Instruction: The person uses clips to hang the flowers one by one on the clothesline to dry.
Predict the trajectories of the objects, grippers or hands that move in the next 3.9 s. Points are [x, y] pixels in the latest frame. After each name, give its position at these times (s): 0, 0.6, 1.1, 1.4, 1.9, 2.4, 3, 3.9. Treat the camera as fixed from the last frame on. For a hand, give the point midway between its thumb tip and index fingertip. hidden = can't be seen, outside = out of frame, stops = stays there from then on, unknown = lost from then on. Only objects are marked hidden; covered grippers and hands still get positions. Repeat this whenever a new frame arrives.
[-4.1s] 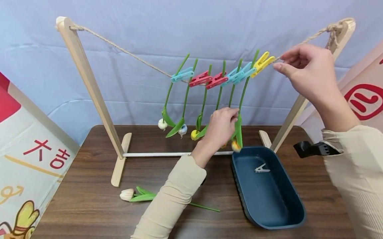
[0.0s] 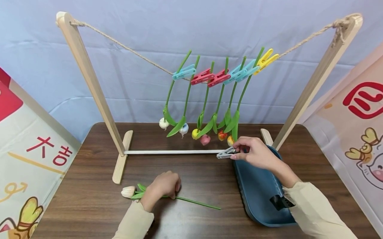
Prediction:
white clothespin: [226, 153] [229, 151] [225, 138] [216, 128] [194, 101] [178, 73] [173, 71] [173, 73]
pale pink tulip with green stem: [157, 195] [157, 177] [155, 144] [160, 122] [159, 119] [157, 117] stops
left hand: [178, 195] [173, 174] [170, 136] [165, 121] [165, 118] [164, 117] [162, 113] [165, 113]
right hand: [236, 153] [239, 150] [236, 137] [227, 127] [205, 102] [190, 73] [187, 69] [185, 72]

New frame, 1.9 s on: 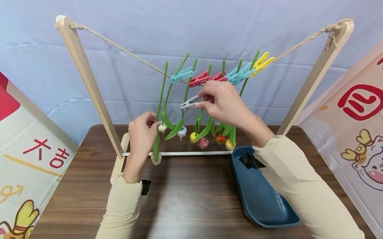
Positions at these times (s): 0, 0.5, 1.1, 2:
white clothespin: [191, 103] [176, 75] [171, 74] [171, 75]
right hand: [202, 104] [188, 75] [185, 71] [183, 75]

